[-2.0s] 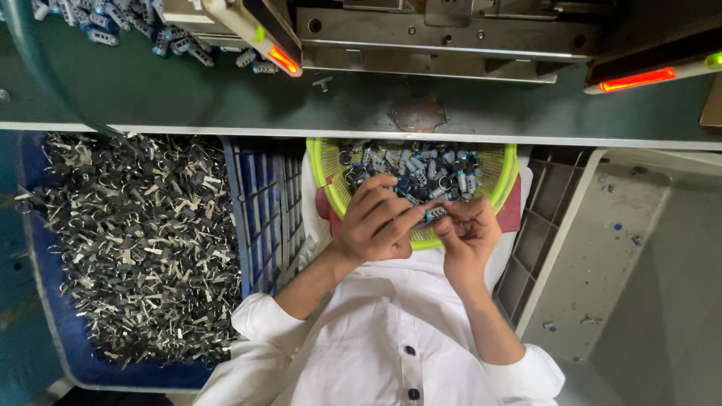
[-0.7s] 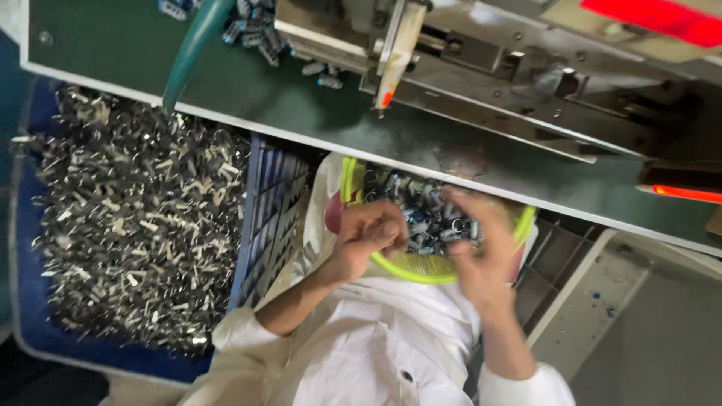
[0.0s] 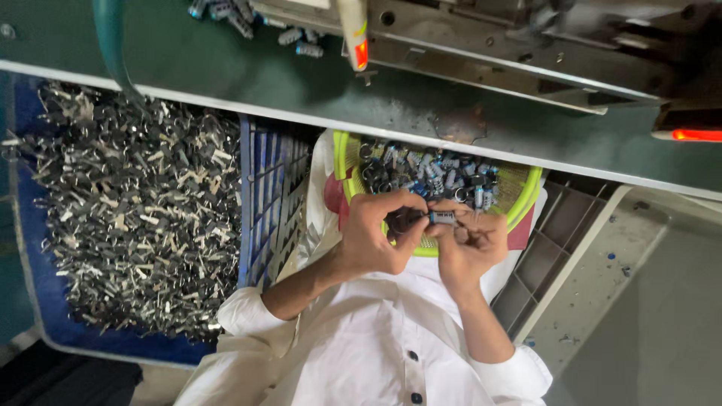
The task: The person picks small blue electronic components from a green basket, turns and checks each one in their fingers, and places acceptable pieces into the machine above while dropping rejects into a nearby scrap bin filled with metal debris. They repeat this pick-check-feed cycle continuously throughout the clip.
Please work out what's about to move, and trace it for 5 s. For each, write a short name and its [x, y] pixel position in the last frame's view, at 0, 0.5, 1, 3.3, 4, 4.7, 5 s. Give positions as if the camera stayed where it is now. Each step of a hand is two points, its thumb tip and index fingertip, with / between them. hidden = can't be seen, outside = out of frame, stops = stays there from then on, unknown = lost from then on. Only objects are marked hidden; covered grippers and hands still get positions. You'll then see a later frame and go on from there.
small blue-grey capacitor: [442, 218] [578, 62] hidden hidden hidden hidden hidden
small blue-grey capacitor: hidden hidden hidden hidden [453, 236] [523, 141] outside
left hand: [423, 226]/[420, 216] [399, 219]/[400, 213] [456, 190]/[441, 178] [434, 209]/[437, 203] [438, 240]/[435, 227] [373, 205]/[383, 214] [374, 209]/[380, 224]
right hand: [439, 217]/[465, 214] [568, 77]/[593, 82] [548, 69]/[548, 52] [549, 95]/[544, 85] [450, 235]/[476, 235] [518, 138]/[558, 144] [561, 4]/outside

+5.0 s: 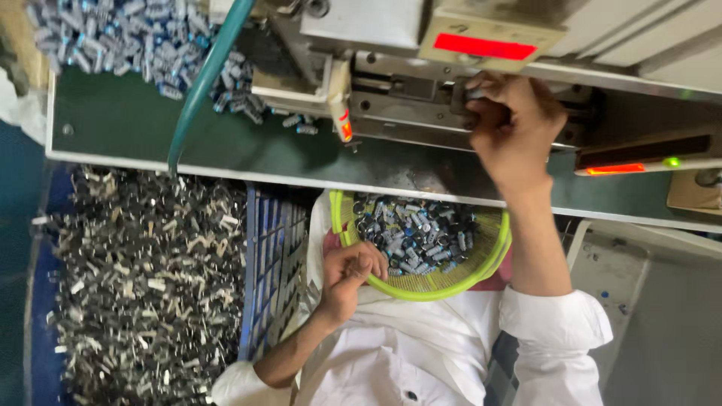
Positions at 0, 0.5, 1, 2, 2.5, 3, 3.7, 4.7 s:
small blue-grey capacitor: hidden [406, 248] [424, 251] [494, 102] [472, 94] hidden hidden hidden
left hand: [368, 258]/[375, 273] [383, 254]/[386, 257] [410, 261]/[406, 252] [401, 260]/[403, 247] [438, 241]/[445, 231] [454, 251]/[452, 245] [444, 283]/[442, 277] [385, 257]/[390, 268]
right hand: [490, 92]/[486, 87] [403, 257]/[404, 242] [427, 256]/[444, 248] [509, 111]/[512, 105] [491, 95]/[486, 93] [475, 232]/[474, 224] [470, 266]/[484, 258] [482, 167]/[479, 172]

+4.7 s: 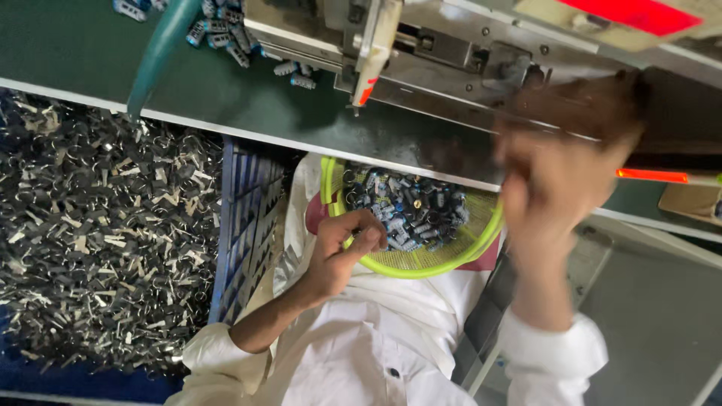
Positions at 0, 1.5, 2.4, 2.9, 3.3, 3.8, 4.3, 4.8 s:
small blue-topped capacitor: hidden hidden hidden [331, 177] [332, 187] [337, 197] [292, 229] [334, 209]
left hand: [376, 232]/[378, 242] outside outside [316, 173]/[322, 171] [319, 178]/[325, 178] [329, 182]/[333, 188] [342, 191]/[337, 180] [322, 196]/[322, 195]
right hand: [503, 148]/[498, 153] [523, 78]/[518, 79] [502, 144]/[517, 128] [417, 243]/[410, 240] [409, 257]/[402, 250] [394, 256]/[386, 248] [411, 252]/[403, 242] [408, 256]/[399, 249]

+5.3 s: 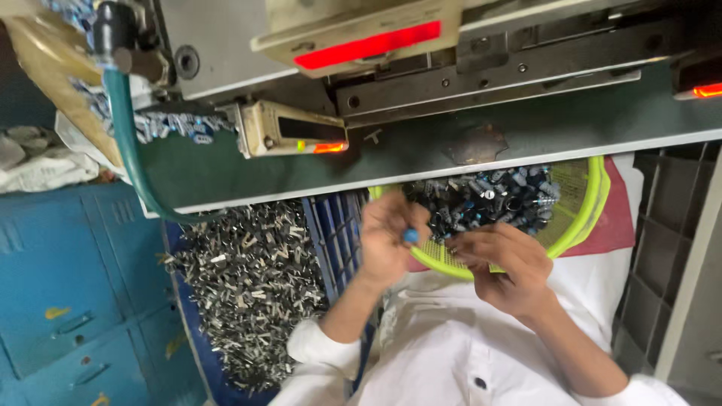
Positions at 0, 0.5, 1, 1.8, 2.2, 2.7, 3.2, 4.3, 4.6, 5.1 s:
small blue-topped capacitor: [410, 236] [468, 267] [479, 259] [487, 299] [493, 298] [485, 302] [484, 296] [466, 217] [463, 204] hidden
left hand: [397, 220]/[404, 227] [342, 210]/[347, 193] [191, 126]/[142, 111] [461, 337]/[449, 329] [473, 333]/[446, 333] [458, 328]/[437, 322] [459, 328]/[441, 317] [208, 93]/[120, 62] [347, 192]/[305, 184] [490, 245]/[487, 219]
right hand: [468, 253]/[464, 247] [476, 258]/[471, 250] [497, 246]/[487, 243] [477, 305]/[488, 285] [483, 304]/[493, 286] [477, 307]/[487, 293] [476, 291]/[488, 280] [478, 239]/[475, 206] [490, 242]/[480, 217] [498, 234]/[496, 225]

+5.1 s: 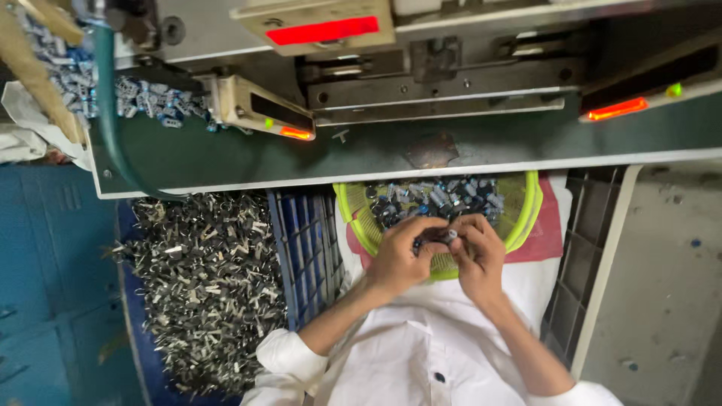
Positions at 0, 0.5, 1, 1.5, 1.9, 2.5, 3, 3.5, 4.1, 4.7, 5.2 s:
small blue-grey capacitor: [449, 235] [453, 236] [477, 230] [453, 48] hidden hidden hidden hidden hidden hidden hidden
small blue-grey capacitor: hidden hidden hidden hidden hidden [449, 238] [505, 82] hidden hidden hidden hidden
small blue-grey capacitor: hidden hidden hidden hidden hidden hidden hidden hidden [461, 246] [459, 250] [471, 86]
left hand: [441, 248]/[439, 223] [440, 247]/[435, 237] [419, 257]/[418, 246] [396, 247]/[410, 254] [396, 234]/[406, 240] [428, 251]/[425, 241] [404, 249]/[405, 239] [452, 212]/[452, 213] [425, 261]/[453, 250] [440, 261]/[437, 251] [423, 244]/[424, 234]
right hand: [449, 240]/[448, 231] [460, 236]/[472, 229] [471, 240]/[484, 220] [479, 37]/[479, 48] [429, 211]/[438, 179] [457, 235]/[477, 231] [486, 94]/[495, 100] [495, 90]/[473, 84] [464, 250]/[466, 236] [468, 242]/[486, 240] [480, 100]/[496, 98]

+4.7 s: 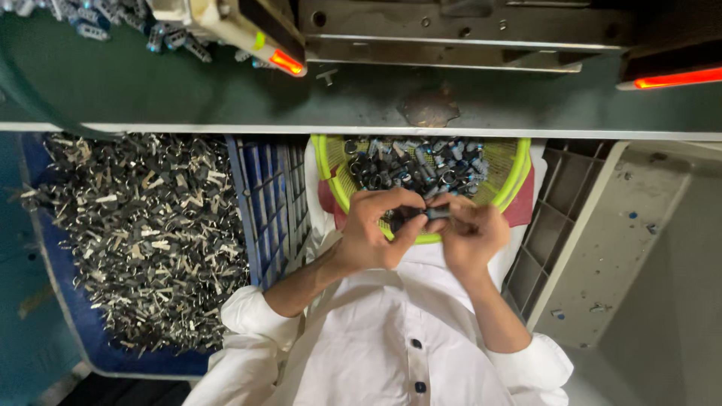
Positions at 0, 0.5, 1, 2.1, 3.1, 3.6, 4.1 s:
small blue-grey capacitor: [438, 212] [486, 27] hidden hidden hidden hidden hidden
small blue-grey capacitor: hidden hidden hidden [422, 188] [442, 213] hidden hidden
left hand: [419, 223]/[418, 213] [401, 204]/[401, 193] [406, 175]/[408, 163] [421, 206]/[418, 176] [419, 225]/[418, 218] [378, 228]/[379, 202] [411, 156]/[413, 147]
right hand: [444, 204]/[464, 204] [492, 47]/[514, 45] [501, 43]/[494, 25] [432, 193]/[433, 183] [448, 207]/[471, 204] [554, 41]/[591, 50] outside

